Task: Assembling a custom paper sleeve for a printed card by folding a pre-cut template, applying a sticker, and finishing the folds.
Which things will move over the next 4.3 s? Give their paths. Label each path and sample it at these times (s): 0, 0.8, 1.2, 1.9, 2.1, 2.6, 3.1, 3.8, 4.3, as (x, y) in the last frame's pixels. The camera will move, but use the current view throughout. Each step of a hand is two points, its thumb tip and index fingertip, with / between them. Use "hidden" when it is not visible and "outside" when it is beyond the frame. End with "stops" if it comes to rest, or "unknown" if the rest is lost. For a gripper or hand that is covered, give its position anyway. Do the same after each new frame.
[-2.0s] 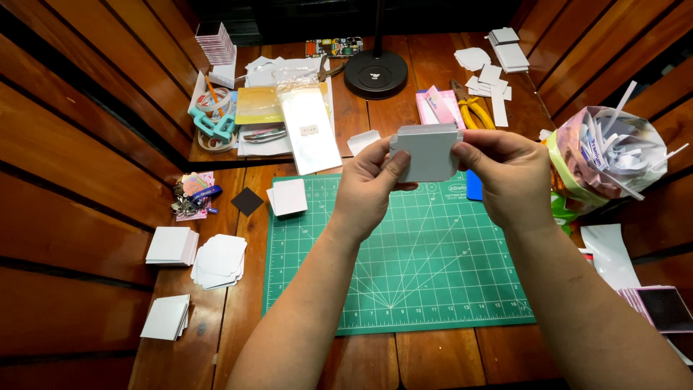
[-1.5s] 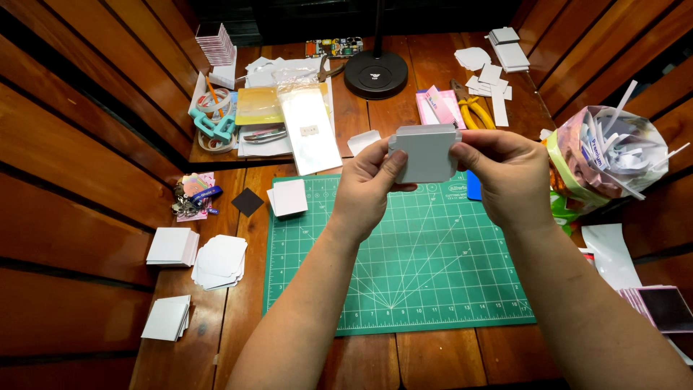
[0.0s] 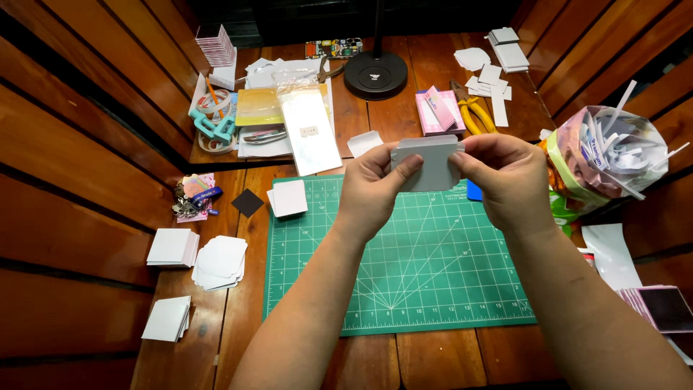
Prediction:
right hand: (453, 155)/(459, 147) (449, 156)/(456, 143) (445, 154)/(454, 143) (443, 151)/(451, 142) (443, 151)/(451, 143) (441, 151)/(451, 142) (445, 151)/(447, 143) (441, 152)/(445, 146) (435, 161)/(439, 155)

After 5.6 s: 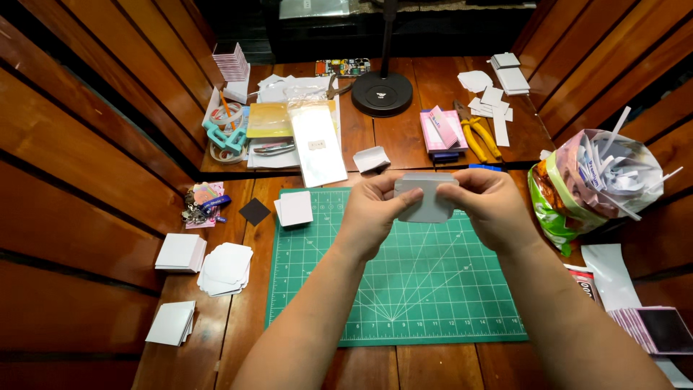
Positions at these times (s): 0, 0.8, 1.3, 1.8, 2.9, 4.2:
pink printed card with white back: (426, 198) (424, 194) (424, 194) (412, 173) (409, 237) (421, 240)
left hand: (426, 192)/(421, 179) (423, 188)/(419, 177) (424, 188)/(421, 177) (399, 172)/(397, 171) (400, 224)/(395, 223) (411, 236)/(409, 232)
right hand: (440, 189)/(442, 185) (453, 189)/(452, 176) (449, 187)/(453, 177) (426, 188)/(430, 168) (400, 234)/(407, 226) (415, 233)/(415, 228)

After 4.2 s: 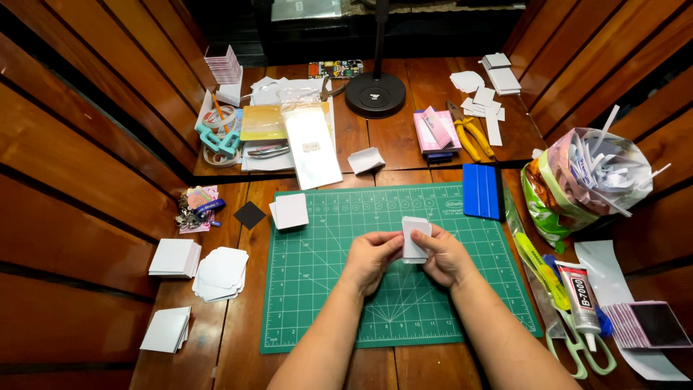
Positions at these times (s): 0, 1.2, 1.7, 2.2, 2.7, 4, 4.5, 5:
pink printed card with white back: (416, 239) (414, 241) (412, 242) (408, 241) (411, 237) (404, 245) (399, 246) (398, 250)
left hand: (405, 235)/(404, 232) (373, 223)/(381, 231) (396, 230)/(396, 218) (395, 217)/(402, 215) (395, 229)/(399, 232) (399, 239)/(389, 241) (385, 229)/(387, 228) (383, 236)/(382, 234)
right hand: (410, 232)/(409, 228) (409, 235)/(411, 230) (407, 234)/(408, 229) (400, 235)/(401, 230) (402, 228)/(404, 224) (394, 242)/(399, 232) (390, 244)/(396, 233) (388, 250)/(394, 240)

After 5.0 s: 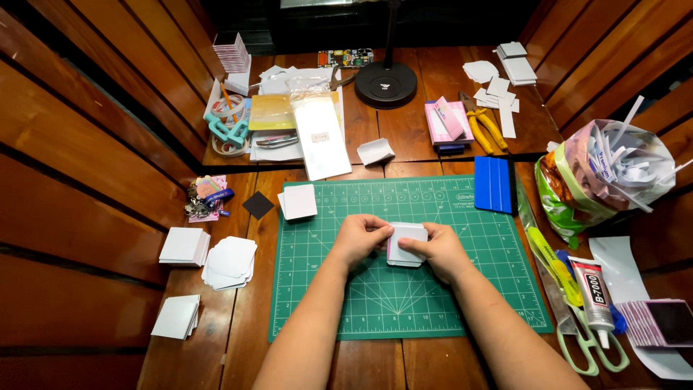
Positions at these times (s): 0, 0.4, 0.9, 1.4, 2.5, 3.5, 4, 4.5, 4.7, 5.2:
pink printed card with white back: (407, 244) (407, 245) (408, 237) (411, 235) (415, 231) (422, 227) (423, 228) (420, 231) (418, 236) (415, 239)
left hand: (392, 229)/(391, 227) (395, 233)/(391, 230) (390, 212)/(393, 226) (401, 234)/(397, 236) (397, 232)/(396, 235) (400, 233)/(401, 240) (402, 238)/(404, 232) (405, 229)/(403, 225) (402, 224)/(402, 222) (395, 221)/(398, 225)
right hand: (397, 243)/(403, 233) (398, 246)/(404, 234) (399, 237)/(406, 226) (401, 231)/(409, 223) (406, 229)/(414, 221) (409, 226)/(416, 220) (412, 224)/(418, 219) (406, 226)/(412, 223) (405, 233)/(410, 229) (402, 238)/(406, 231)

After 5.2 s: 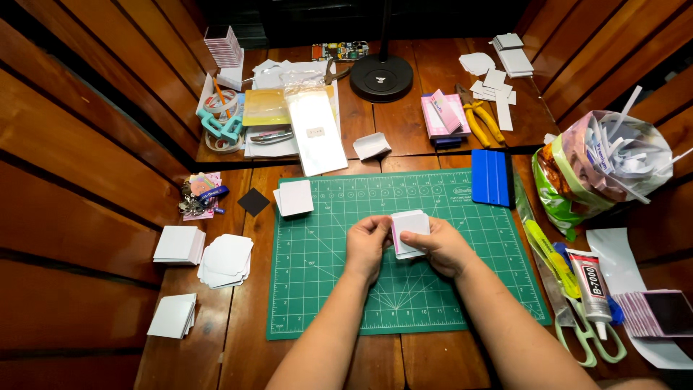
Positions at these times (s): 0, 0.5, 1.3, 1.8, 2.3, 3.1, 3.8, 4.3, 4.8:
pink printed card with white back: (410, 234) (420, 224) (417, 229) (414, 225) (406, 230) (412, 233) (416, 233) (411, 229) (411, 226)
blue plastic squeegee: (491, 178) (491, 178) (491, 178) (491, 178) (491, 178) (491, 178) (489, 160) (454, 231) (417, 258)
left hand: (391, 216)/(394, 220) (409, 230)/(404, 220) (402, 206)/(401, 221) (402, 217)/(402, 219) (404, 239)/(409, 240) (412, 244)/(396, 217) (412, 249)/(403, 230) (402, 231)/(399, 221) (405, 228)/(399, 222)
right hand: (398, 232)/(402, 226) (409, 222)/(410, 216) (405, 227)/(408, 224) (407, 221)/(407, 214) (444, 234)/(447, 222) (497, 212)/(509, 194) (484, 178)/(489, 164) (483, 243)/(465, 221) (441, 266)/(417, 245)

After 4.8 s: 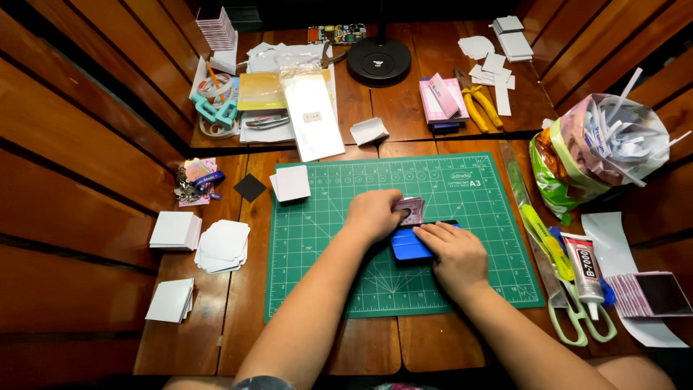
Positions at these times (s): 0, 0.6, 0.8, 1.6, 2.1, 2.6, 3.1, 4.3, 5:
pink printed card with white back: (409, 211) (410, 216) (411, 221) (412, 225) (412, 221) (409, 208) (400, 201) stops
blue plastic squeegee: (416, 243) (409, 240) (409, 240) (409, 243) (408, 244) (404, 230) (399, 218) (395, 219) (399, 230)
white sticker backing paper: hidden (406, 204) (407, 208) (410, 209) (409, 208) (406, 195) (407, 178) (367, 140) (376, 129)
left hand: (404, 214)/(398, 207) (404, 204)/(398, 214) (404, 217)/(400, 215) (395, 206)/(399, 212) (393, 204)/(396, 206) (393, 189)/(391, 186) (393, 159)/(395, 162) (351, 149)/(356, 144) (366, 122)/(366, 126)
right hand: (440, 251)/(416, 230) (430, 238)/(417, 236) (430, 237)/(420, 238) (432, 242)/(419, 237) (430, 239)/(417, 237) (426, 227)/(412, 223) (421, 215)/(408, 215) (415, 215)/(404, 213) (417, 226)/(405, 225)

